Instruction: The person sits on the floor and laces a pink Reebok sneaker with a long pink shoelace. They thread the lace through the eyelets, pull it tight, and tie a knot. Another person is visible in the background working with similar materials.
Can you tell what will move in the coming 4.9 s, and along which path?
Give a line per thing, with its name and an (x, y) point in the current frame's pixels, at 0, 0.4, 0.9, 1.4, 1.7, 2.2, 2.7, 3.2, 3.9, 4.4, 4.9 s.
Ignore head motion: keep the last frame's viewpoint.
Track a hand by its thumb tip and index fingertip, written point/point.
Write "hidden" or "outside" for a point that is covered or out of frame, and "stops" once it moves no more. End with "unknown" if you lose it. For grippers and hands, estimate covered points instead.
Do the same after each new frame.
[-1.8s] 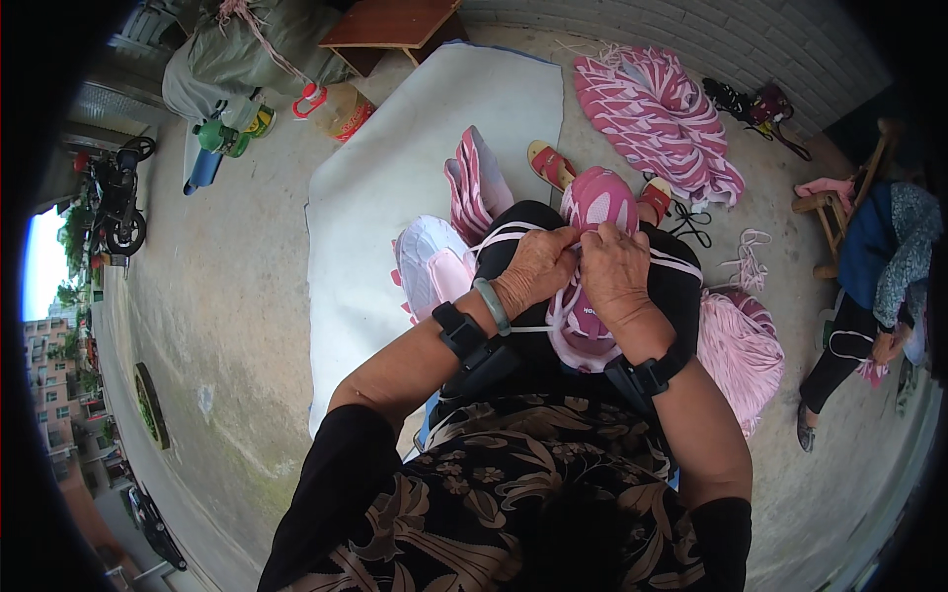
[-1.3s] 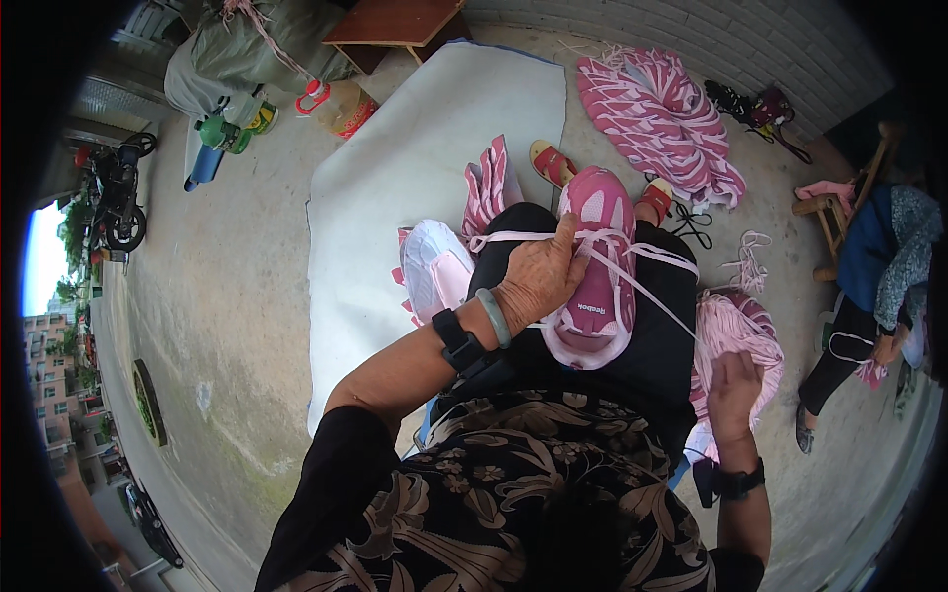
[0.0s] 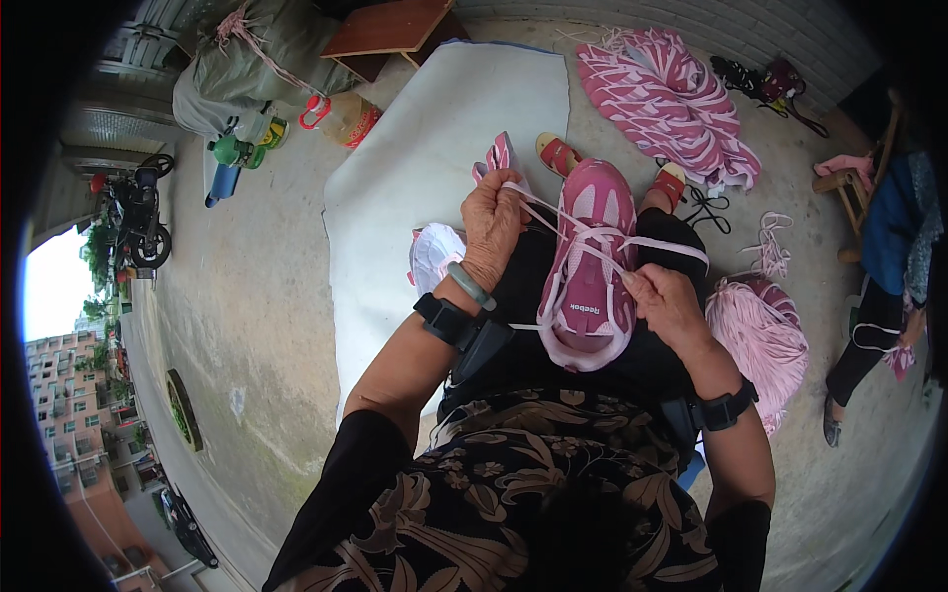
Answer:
long pink shoelace: (591, 240) (590, 240) (589, 243) (593, 248) (590, 249) (613, 248) (618, 252) (590, 248) (594, 255) (607, 261) (608, 260)
left hand: (513, 182)/(523, 181) (523, 178)/(532, 183) (537, 189)/(542, 193) (556, 241)/(565, 234) (558, 248)/(569, 232) (596, 254)/(604, 241) (605, 262)/(609, 247) (441, 267)/(441, 258) (536, 267)/(550, 244) (593, 290)/(603, 251) (602, 294)/(606, 244)
right hand: (624, 280)/(635, 288) (618, 277)/(623, 284) (633, 291)/(631, 271) (750, 394)/(745, 390) (694, 385)/(703, 372) (617, 284)/(628, 237) (638, 290)/(621, 252) (618, 271)/(658, 233) (643, 250)/(632, 250) (619, 253)/(635, 268) (619, 250)/(629, 267)

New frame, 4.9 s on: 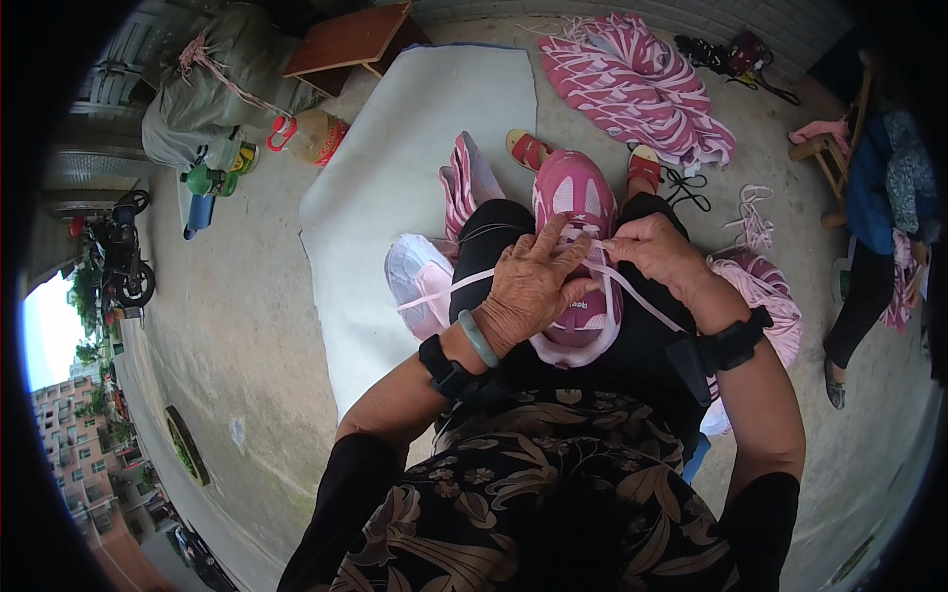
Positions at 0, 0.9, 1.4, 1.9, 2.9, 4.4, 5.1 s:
left hand: (588, 287)/(587, 236) (421, 352)/(411, 360) (416, 306)/(406, 327) (370, 273)/(373, 265) (427, 268)/(422, 295) (554, 232)/(547, 236) (563, 230)/(552, 229)
right hand: (601, 240)/(613, 257) (604, 234)/(598, 228) (642, 326)/(644, 324) (699, 325)/(700, 323) (695, 323)/(691, 336) (625, 261)/(634, 249) (615, 320)/(634, 264)

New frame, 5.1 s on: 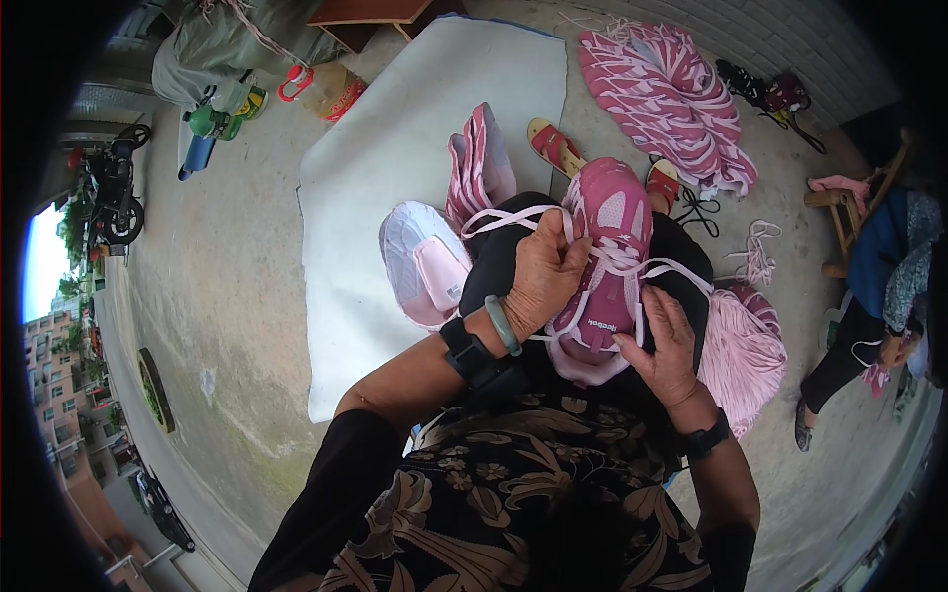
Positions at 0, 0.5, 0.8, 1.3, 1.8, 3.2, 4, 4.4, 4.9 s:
long pink shoelace: (612, 259) (614, 259) (598, 254) (581, 234) (607, 253) (608, 259) (601, 256) (605, 261) (608, 264)
left hand: (582, 239)/(572, 236) (607, 278)/(582, 239) (579, 283)/(583, 252) (566, 261)/(577, 239) (582, 284)/(594, 256) (548, 298)/(556, 291) (560, 237)/(568, 220) (573, 187)/(561, 224) (589, 271)/(579, 252)
right hand: (617, 338)/(647, 287) (632, 323)/(656, 292) (602, 278)/(605, 268) (588, 261)/(589, 258) (726, 432)/(730, 435) (622, 315)/(658, 266) (640, 289)/(645, 280) (659, 303)/(666, 306) (791, 390)/(788, 390)

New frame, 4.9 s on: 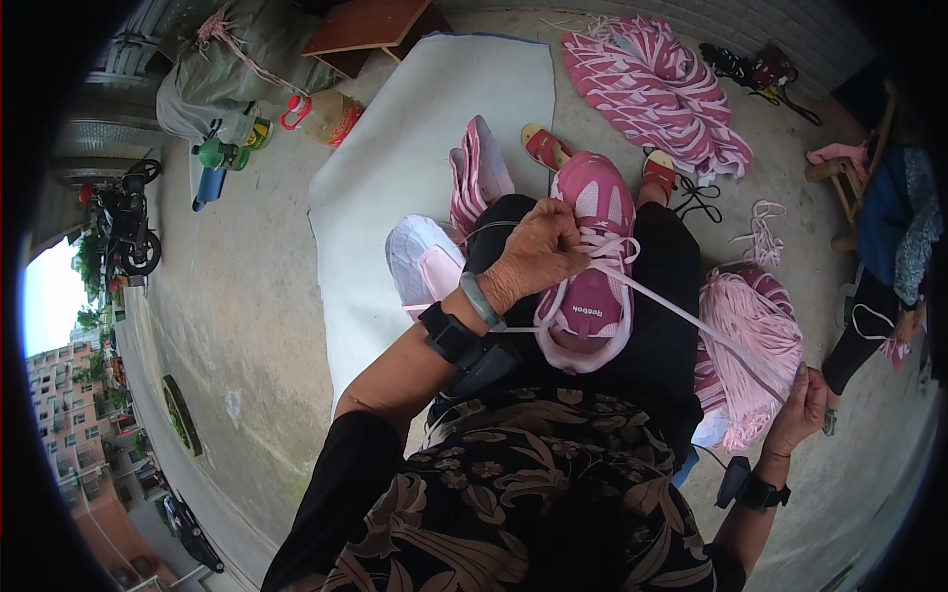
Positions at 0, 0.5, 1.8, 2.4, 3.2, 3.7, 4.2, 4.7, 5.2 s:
pink Reebok sneaker: (590, 263) (588, 262) (592, 263) (588, 260) (577, 261) (574, 260) (583, 260) (591, 258) (619, 251)
left hand: (582, 262)/(570, 245) (570, 269)/(552, 260) (590, 301)/(608, 260) (524, 323)/(536, 311) (580, 254)/(583, 244) (565, 252)/(566, 233) (520, 298)/(520, 297) (346, 256)/(341, 263) (242, 231)/(246, 245)
right hand: (803, 369)/(801, 369) (655, 257)/(663, 247) (617, 257)/(632, 260) (615, 254)/(629, 251) (589, 322)/(612, 261) (587, 318)/(622, 251) (682, 305)/(684, 302) (840, 348)/(840, 340) (845, 317)/(838, 314)

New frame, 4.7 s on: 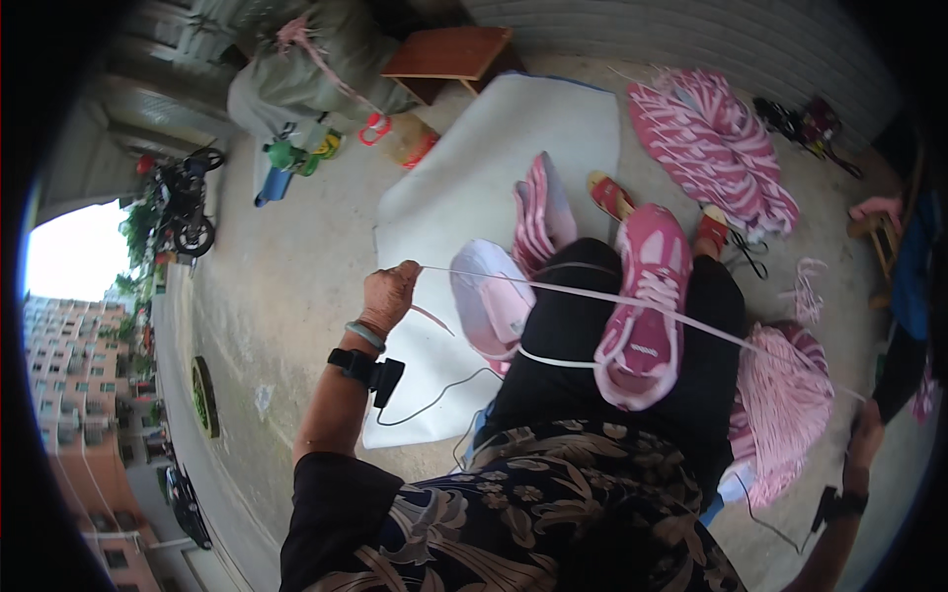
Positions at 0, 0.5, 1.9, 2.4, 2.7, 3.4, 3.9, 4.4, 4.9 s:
pink Reebok sneaker: (646, 305) (673, 300) (626, 307) (629, 309) (645, 312) (662, 312) (663, 312) (660, 308) (645, 309)
left hand: (420, 268)/(415, 273) (319, 225)/(321, 239) (626, 290)/(626, 297) (619, 300)/(616, 315) (627, 293)/(623, 307) (653, 321)/(634, 281) (626, 316)/(635, 298) (683, 333)/(686, 310) (641, 297)/(642, 291)
right hand: (867, 409)/(868, 401) (875, 378)/(868, 375) (705, 283)/(709, 280) (691, 318)/(698, 315) (686, 317)/(696, 318) (693, 323)/(697, 322) (643, 317)/(647, 307) (702, 357)/(700, 353) (677, 340)/(694, 322)

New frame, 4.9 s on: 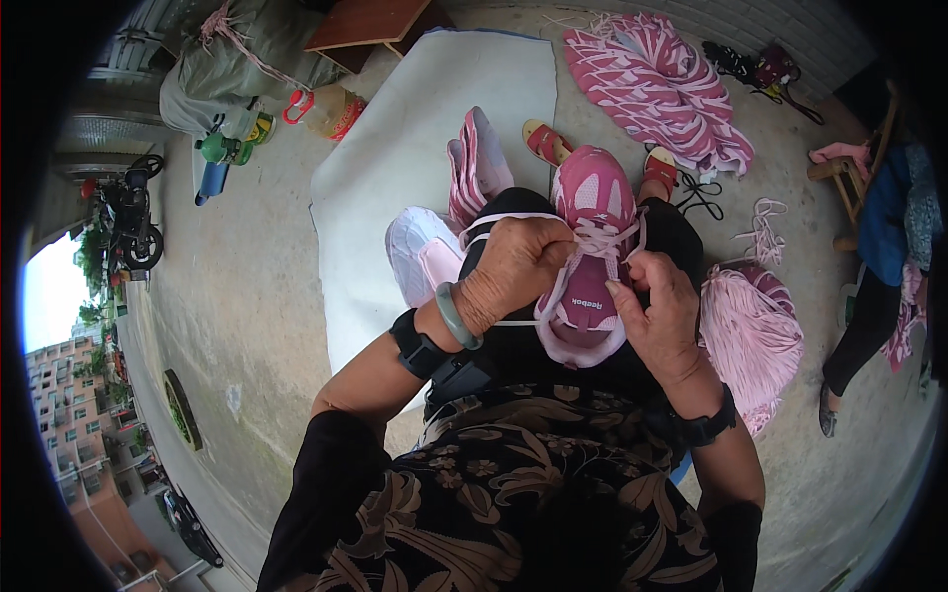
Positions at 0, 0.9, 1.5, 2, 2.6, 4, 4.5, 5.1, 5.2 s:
long pink shoelace: (595, 240) (604, 238) (610, 244) (604, 237) (596, 246) (600, 243) (622, 245) (628, 239) (621, 260)
left hand: (570, 247)/(570, 241) (568, 276)/(577, 267) (584, 275)/(590, 266) (583, 266)/(595, 250) (539, 233)/(551, 220) (583, 257)/(582, 249) (612, 259)/(613, 244) (611, 278)/(613, 249) (603, 279)/(605, 254)
right hand: (615, 289)/(632, 268) (613, 283)/(611, 264) (619, 286)/(617, 265) (615, 282)/(616, 259) (696, 300)/(695, 287) (714, 323)/(725, 297) (626, 276)/(629, 246) (622, 283)/(622, 247) (614, 286)/(632, 243)

